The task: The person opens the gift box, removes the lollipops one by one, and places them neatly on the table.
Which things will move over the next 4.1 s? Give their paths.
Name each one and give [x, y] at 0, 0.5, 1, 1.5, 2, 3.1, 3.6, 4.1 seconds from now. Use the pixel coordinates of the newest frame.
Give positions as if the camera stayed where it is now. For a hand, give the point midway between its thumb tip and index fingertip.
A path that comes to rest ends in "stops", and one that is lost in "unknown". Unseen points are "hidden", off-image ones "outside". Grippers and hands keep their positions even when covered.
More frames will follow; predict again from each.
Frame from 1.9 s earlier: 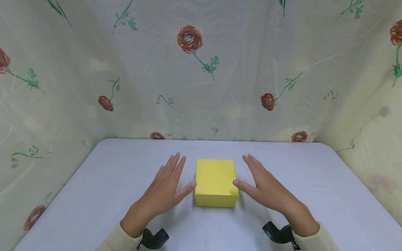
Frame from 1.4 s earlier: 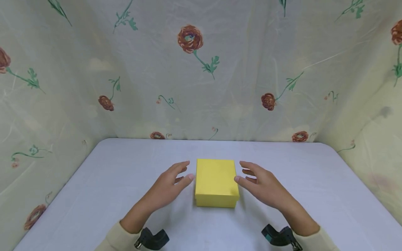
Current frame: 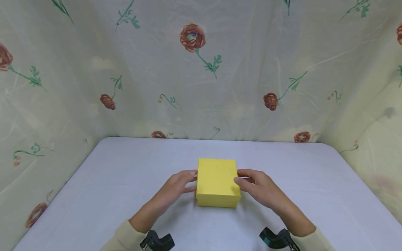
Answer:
yellow box lid: [217, 178] [218, 178] [218, 176] [218, 173] [211, 166] [177, 157] [169, 159] [165, 151]
left hand: [202, 167] [203, 167] [202, 165] [202, 163] [194, 156] [159, 139] [154, 138] [152, 142]
right hand: [237, 171] [237, 171] [237, 169] [238, 166] [233, 159] [202, 142] [192, 141] [188, 145]

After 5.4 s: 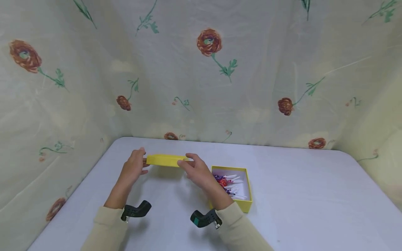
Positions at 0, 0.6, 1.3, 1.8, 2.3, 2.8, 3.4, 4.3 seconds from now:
yellow box lid: [166, 160] [165, 166] stops
left hand: [154, 149] [154, 156] [153, 159] [152, 157] [169, 148] [192, 155] [204, 174] [217, 185]
right hand: [189, 155] [185, 164] [183, 167] [184, 164] [191, 154] [202, 156] [219, 162] [219, 173]

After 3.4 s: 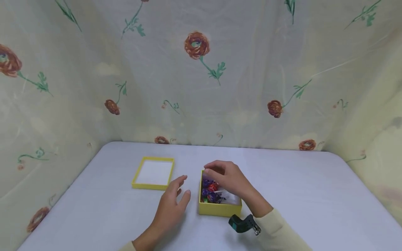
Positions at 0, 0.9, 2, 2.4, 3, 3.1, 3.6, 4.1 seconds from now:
purple lollipop: [207, 183] [207, 183] [209, 183] [209, 183] [210, 180] [211, 179] [216, 172] [232, 171]
left hand: [194, 178] [207, 189] stops
right hand: [209, 166] [209, 177] [209, 180] [209, 178] [211, 175] [211, 174] [219, 168] [234, 168]

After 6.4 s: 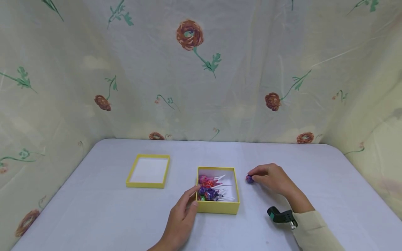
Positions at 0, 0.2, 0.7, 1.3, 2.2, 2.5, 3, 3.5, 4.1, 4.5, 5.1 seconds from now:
right hand: [251, 173] [252, 172] [252, 172] [256, 172] [257, 166] [254, 163] [244, 165] [226, 172] [210, 178] [208, 181] [205, 186]

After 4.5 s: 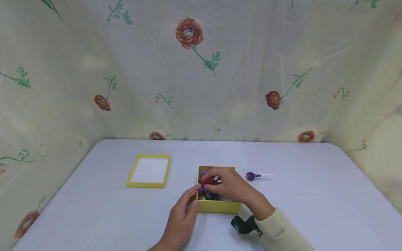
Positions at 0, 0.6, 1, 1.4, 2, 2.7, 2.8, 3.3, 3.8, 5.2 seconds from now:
purple and red lollipop: [205, 190] [205, 190] [206, 189] [207, 189] [207, 189] [208, 187] [209, 186] [212, 181] [215, 179] [237, 175]
right hand: [208, 181] [205, 186] [206, 185] [206, 186] [208, 186] [208, 184] [209, 182] [212, 179] [213, 176] [233, 172]

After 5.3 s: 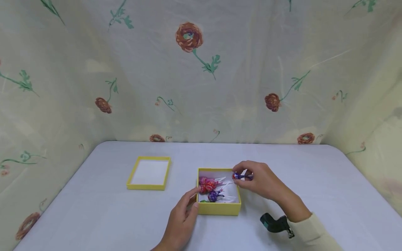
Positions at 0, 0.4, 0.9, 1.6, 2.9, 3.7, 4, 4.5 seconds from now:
purple and red lollipop: [239, 176] [248, 175] [253, 177] [254, 181] [255, 184] [254, 185] [253, 185] hidden
right hand: [236, 174] [243, 172] [249, 174] [252, 178] [253, 181] [254, 179] [251, 179] [245, 178]

